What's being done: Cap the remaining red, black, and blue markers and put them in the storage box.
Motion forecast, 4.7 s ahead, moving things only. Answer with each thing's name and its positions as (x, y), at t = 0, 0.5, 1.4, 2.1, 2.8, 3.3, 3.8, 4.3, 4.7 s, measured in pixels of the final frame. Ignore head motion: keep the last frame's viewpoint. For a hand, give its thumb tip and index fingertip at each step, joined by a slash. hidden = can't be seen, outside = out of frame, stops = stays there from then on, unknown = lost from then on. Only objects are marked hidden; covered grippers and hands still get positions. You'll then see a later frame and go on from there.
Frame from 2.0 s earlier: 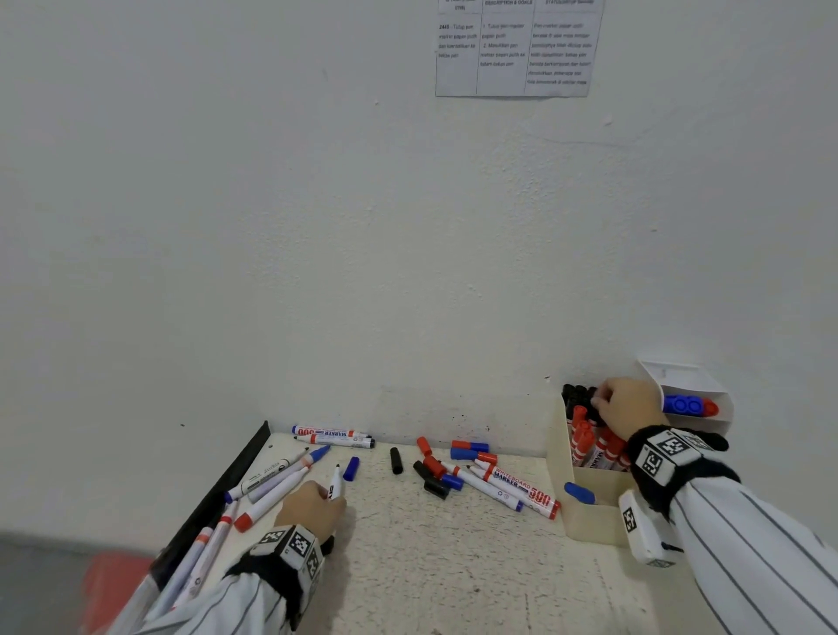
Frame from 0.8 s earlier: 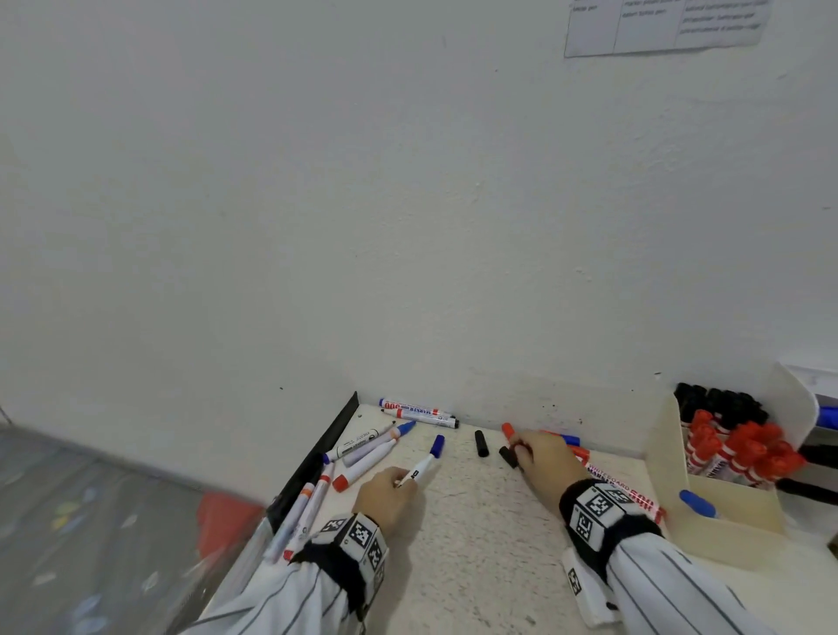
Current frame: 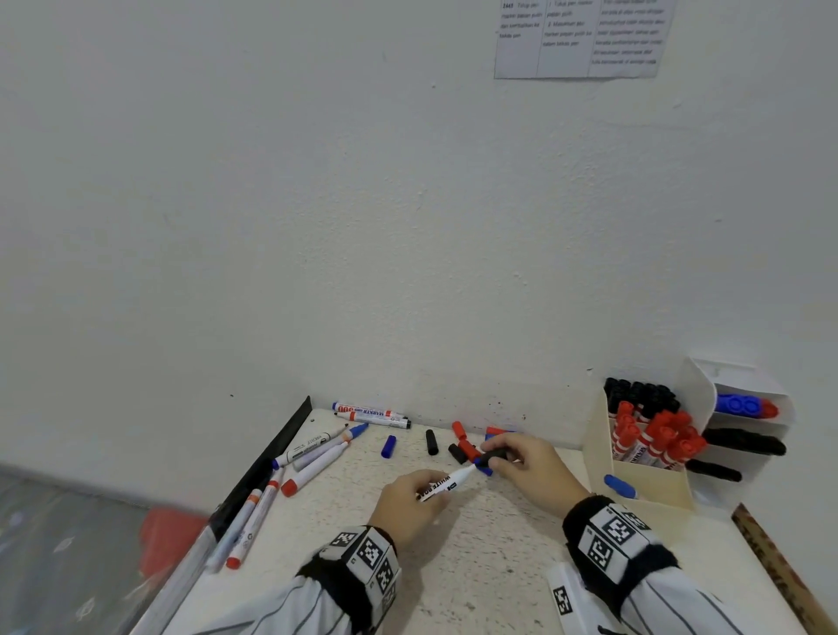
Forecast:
black whiteboard marker: (449, 483) (481, 491) (507, 507) (512, 497) (522, 509) (541, 524) (542, 540) (514, 515) (455, 464)
black marker cap: (496, 454) (516, 478) (530, 497) (535, 487) (549, 494) (555, 511) (561, 510) (526, 496) (487, 438)
red marker with red label: (255, 518) (255, 518) (255, 518) (255, 518) (255, 518) (255, 518) (255, 518) (255, 518) (271, 506)
left hand: (448, 484)/(452, 469) (490, 490)/(491, 471) (520, 499)/(514, 525) (525, 489)/(517, 480) (540, 508)/(533, 531) (543, 514)/(542, 563) (550, 504)/(543, 563) (524, 494)/(521, 548) (296, 505)/(279, 496)
right hand: (491, 462)/(478, 452) (509, 440)/(522, 484) (528, 461)/(545, 497) (531, 448)/(540, 489) (545, 456)/(557, 496) (547, 467)/(552, 508) (550, 468)/(565, 505) (519, 459)/(530, 500) (486, 419)/(487, 434)

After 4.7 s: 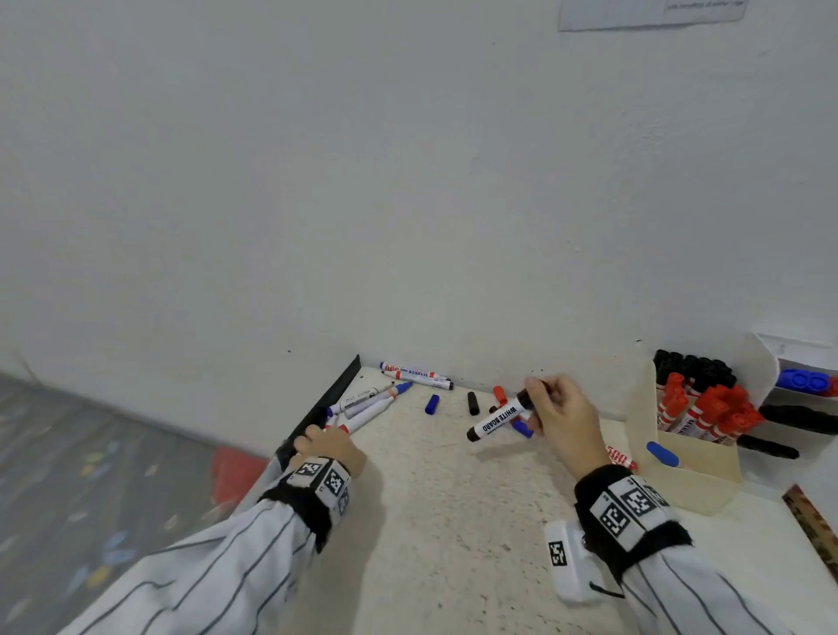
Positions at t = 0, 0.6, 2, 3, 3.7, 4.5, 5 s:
black whiteboard marker: (498, 419) (719, 455) (815, 456) (777, 447) hidden hidden hidden
black marker cap: (530, 397) (748, 391) outside (783, 448) hidden hidden hidden
red marker with red label: (337, 445) (351, 433) (392, 428) (420, 422) (433, 419) (428, 416) (430, 412)
red marker cap: (500, 394) (500, 394) (500, 394) (500, 394) (500, 394) (494, 376) (490, 365)
left hand: (349, 447)/(334, 438) (368, 449)/(356, 456) (389, 424)/(371, 422) (408, 427)/(406, 426) (423, 427)/(425, 425) (429, 431)/(428, 422) (431, 427)/(430, 416)
right hand: (530, 378)/(530, 393) (731, 373)/(731, 376) outside (786, 468)/(783, 439) (697, 403)/(688, 405) (485, 387)/(490, 397) (488, 361)/(477, 354)

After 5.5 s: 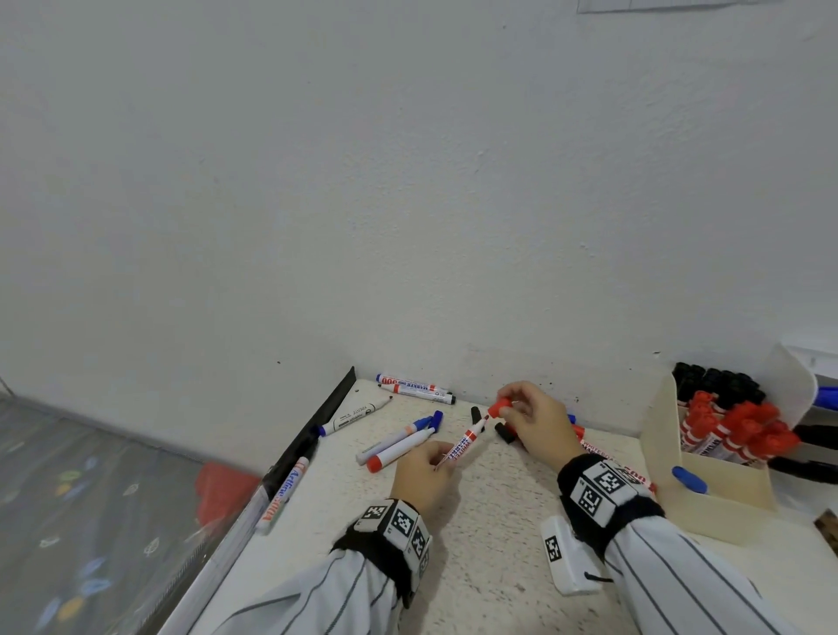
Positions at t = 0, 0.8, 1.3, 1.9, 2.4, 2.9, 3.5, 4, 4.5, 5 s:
red marker with red label: (465, 443) (481, 452) (452, 450) (612, 398) (737, 409) (706, 414) (727, 411) (743, 420) (705, 426) hidden
red marker cap: (499, 407) (497, 435) (497, 422) (658, 360) (781, 368) (719, 380) (768, 369) (770, 371) (709, 403) hidden
black marker with red and blue label: (283, 494) (283, 494) (283, 494) (331, 439) (442, 429) (460, 447) (450, 461) (441, 460) (441, 462) (431, 450)
left hand: (454, 454)/(461, 443) (479, 440)/(490, 470) (359, 464)/(341, 460) (339, 452)/(328, 445) (451, 425)/(445, 431) (471, 436)/(465, 465) (447, 454)/(442, 469) (440, 460)/(434, 478) (441, 461)/(441, 470) (432, 452)/(431, 451)
right hand: (502, 409)/(496, 398) (490, 407)/(502, 438) (496, 397)/(507, 429) (655, 354)/(649, 358) (786, 364)/(767, 362) (718, 377)/(705, 363) (772, 372)/(759, 357) (780, 381)/(757, 360) (718, 407)/(705, 408) (534, 411)/(516, 396)

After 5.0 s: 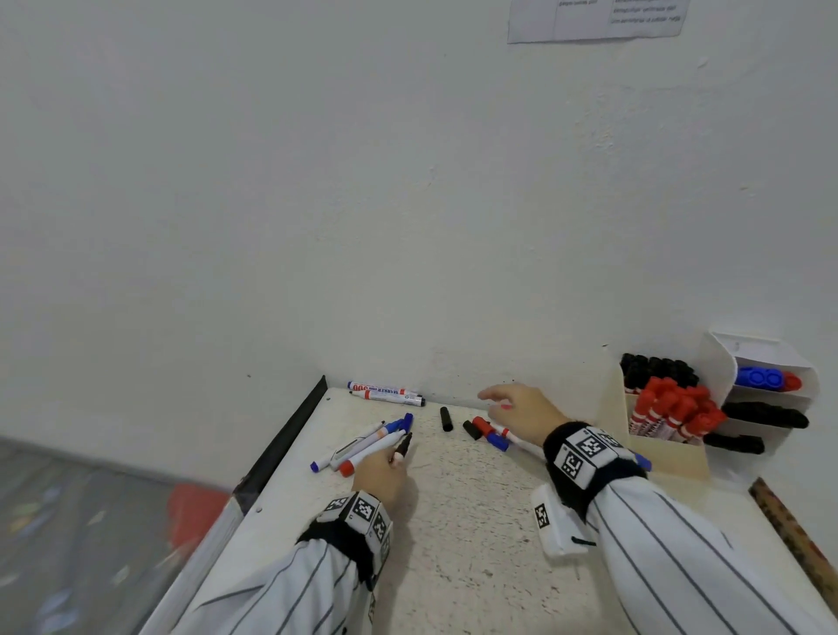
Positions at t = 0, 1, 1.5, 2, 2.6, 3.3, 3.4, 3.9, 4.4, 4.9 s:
black marker with red and blue label: (399, 452) (412, 456) (435, 456) (462, 446) (496, 447) (523, 452) (531, 445) (832, 473) (805, 450) (774, 449)
black marker cap: (445, 419) (445, 419) (456, 439) (477, 432) (508, 432) (534, 428) (556, 412) outside (826, 451) (774, 451)
thick red whiteboard marker: (371, 453) (371, 453) (371, 453) (371, 453) (371, 453) (371, 453) (371, 453) (398, 442) (399, 444) (393, 448)
left hand: (400, 453)/(399, 453) (414, 451)/(417, 444) (435, 450)/(439, 452) (466, 436)/(470, 459) (501, 439)/(507, 462) (516, 430)/(536, 457) (488, 423)/(506, 443) (400, 459)/(380, 442) (397, 458)/(384, 432) (386, 464)/(386, 430)
right hand: (493, 407)/(477, 394) (444, 423)/(441, 408) (454, 410)/(469, 441) (477, 400)/(489, 434) (508, 406)/(511, 431) (526, 408)/(536, 433) (552, 399)/(559, 413) outside (817, 442)/(813, 438) (771, 458)/(772, 444)

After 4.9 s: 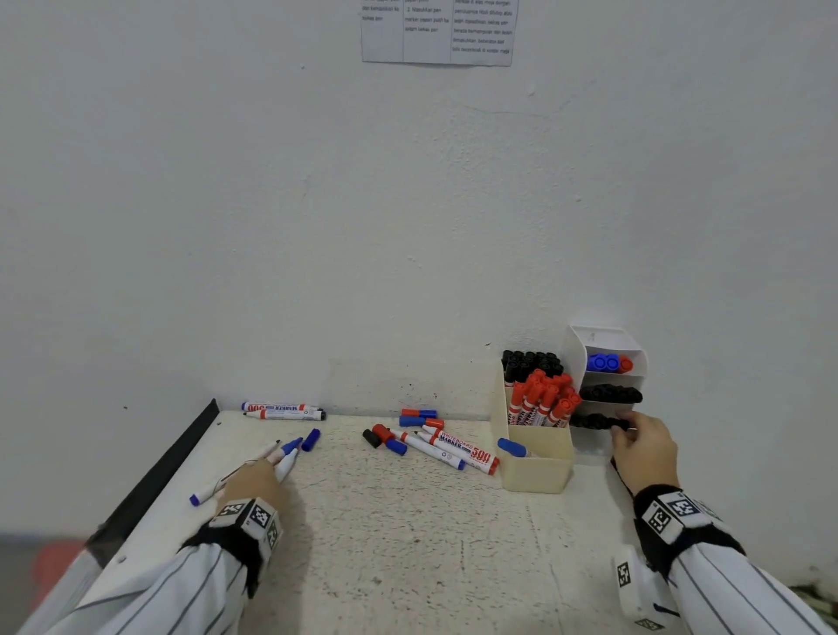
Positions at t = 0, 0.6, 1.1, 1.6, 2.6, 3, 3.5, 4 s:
thick red whiteboard marker: (284, 466) (285, 476) (294, 453) (307, 455) (324, 455) (339, 464) (386, 472) (412, 488)
wide red marker cap: (382, 432) (382, 432) (382, 432) (379, 445) (372, 475) (401, 444) (414, 456) (441, 471)
left hand: (278, 484)/(280, 448) (288, 469)/(280, 468) (289, 467)/(289, 455) (298, 467)/(300, 455) (316, 461)/(320, 447) (334, 470)/(341, 456) (389, 476)/(391, 456) (426, 496)/(412, 481)
right hand: (621, 431)/(623, 418) (548, 391)/(540, 393) (394, 431)/(385, 423) (383, 444)/(369, 423) (370, 470)/(369, 466) (402, 447)/(395, 436) (410, 432)/(414, 461) (428, 456)/(430, 473)

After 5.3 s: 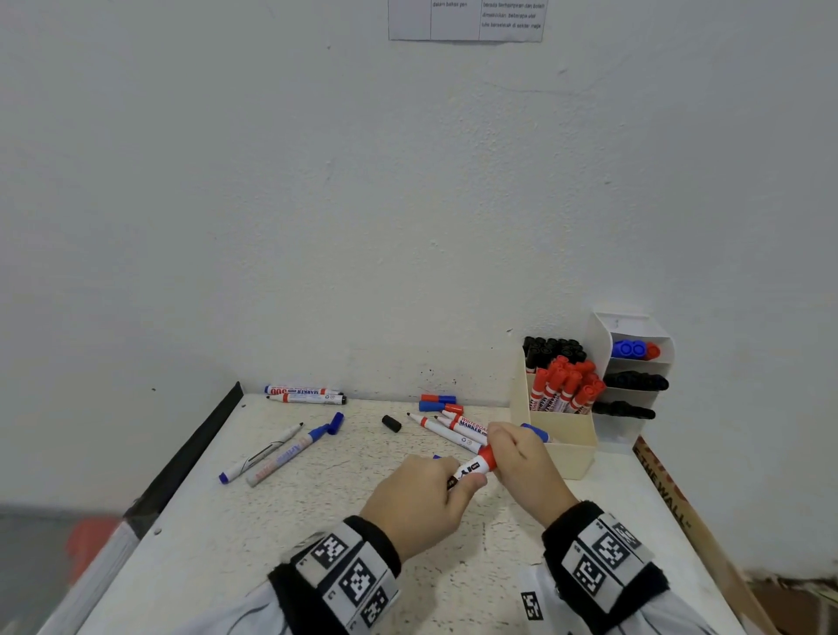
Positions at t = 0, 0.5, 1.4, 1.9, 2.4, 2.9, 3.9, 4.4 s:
thick red whiteboard marker: (469, 470) (470, 469) (731, 343) (679, 347) (665, 350) (667, 348) hidden hidden
wide red marker cap: (488, 457) (491, 457) (810, 347) (714, 337) (675, 350) (677, 348) hidden hidden
blue marker with blue neck: (287, 456) (287, 456) (303, 442) (305, 444) (302, 444) (305, 430) (304, 459) (320, 460)
left hand: (482, 471)/(453, 495) (488, 459)/(458, 500) (290, 447)/(278, 444) (303, 445)/(286, 437) (305, 440)/(286, 456) (308, 448)/(309, 464) (301, 459)/(297, 487) (325, 448)/(313, 480)
right hand: (487, 427)/(498, 455) (493, 432)/(495, 458) (792, 330)/(806, 328) (687, 325)/(705, 326) (670, 349)/(675, 340) (476, 361)/(463, 361) (425, 412)/(421, 396) (428, 409)/(422, 394)

